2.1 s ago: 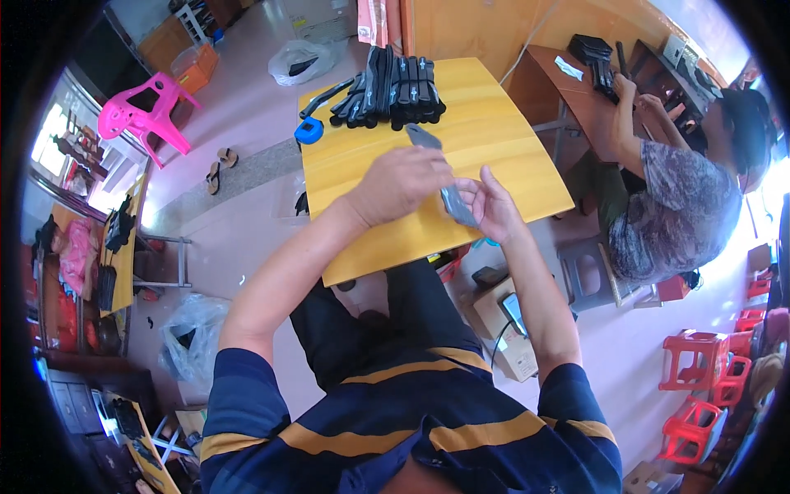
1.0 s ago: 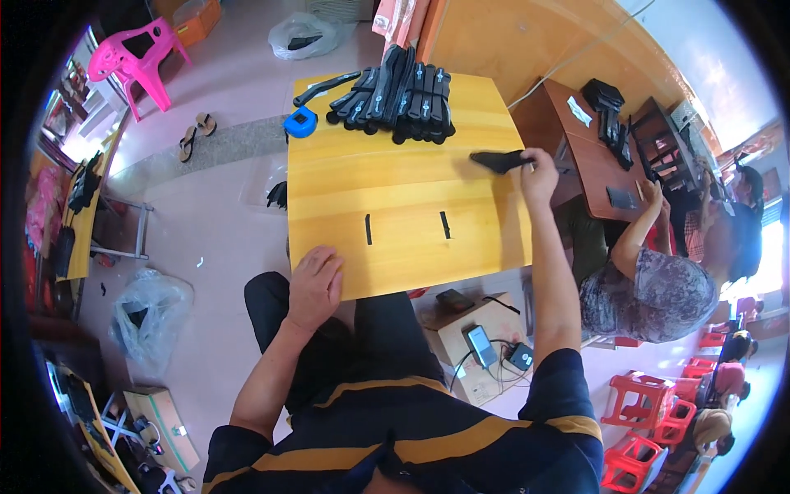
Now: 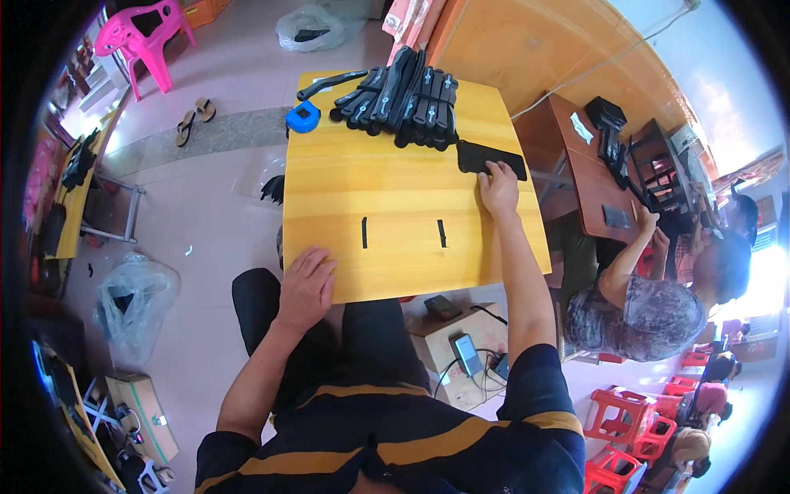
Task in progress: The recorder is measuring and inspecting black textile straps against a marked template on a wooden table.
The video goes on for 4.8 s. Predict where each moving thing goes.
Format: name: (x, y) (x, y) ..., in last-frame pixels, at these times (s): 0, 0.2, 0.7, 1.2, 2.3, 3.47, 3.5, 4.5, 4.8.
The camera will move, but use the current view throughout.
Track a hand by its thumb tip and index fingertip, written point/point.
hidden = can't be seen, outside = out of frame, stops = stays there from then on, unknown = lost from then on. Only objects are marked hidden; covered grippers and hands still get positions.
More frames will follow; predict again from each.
left hand: (330, 276)/(332, 263) (330, 275)/(332, 261) (328, 275)/(331, 262) (331, 279)/(332, 266) (400, 239)/(405, 229) (439, 246)/(435, 245) (439, 246)/(436, 245) (443, 245)/(438, 245) (437, 243)/(437, 242)
right hand: (481, 173)/(489, 162) (481, 173)/(488, 164) (475, 158)/(486, 148) (439, 110)/(451, 112) (450, 249)/(451, 242) (467, 245)/(467, 240) stops

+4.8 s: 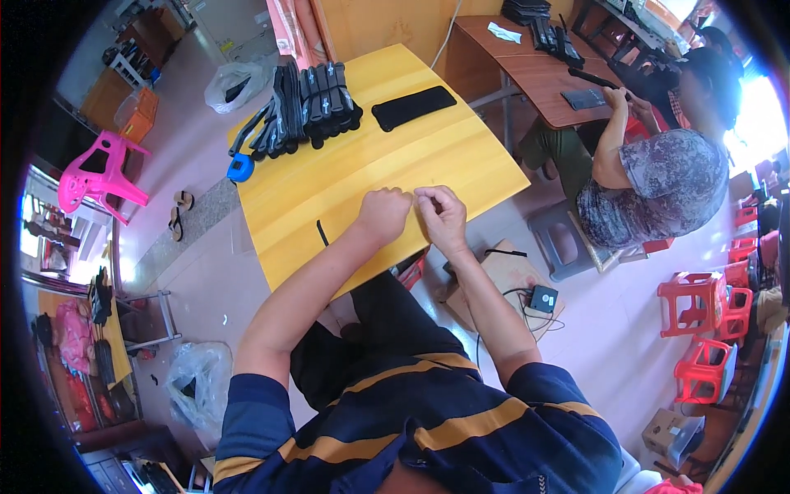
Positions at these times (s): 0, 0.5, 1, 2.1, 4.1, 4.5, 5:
left hand: (399, 211)/(400, 210) (395, 210)/(394, 206) (395, 209)/(392, 207) (396, 203)/(390, 203) (375, 256)/(372, 257) (380, 254)/(377, 256) (382, 253)/(376, 257)
right hand: (420, 197)/(418, 192) (419, 198)/(417, 193) (419, 198)/(417, 193) (423, 191)/(420, 186) (408, 210)/(426, 204) (413, 192)/(429, 192) (407, 196)/(430, 190)

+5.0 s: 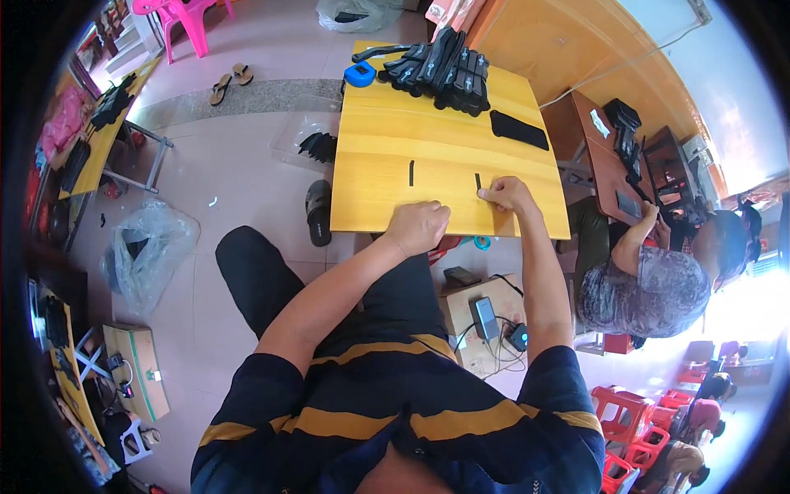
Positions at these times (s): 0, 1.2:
right hand: (477, 193)/(494, 200) (490, 175)/(500, 185)

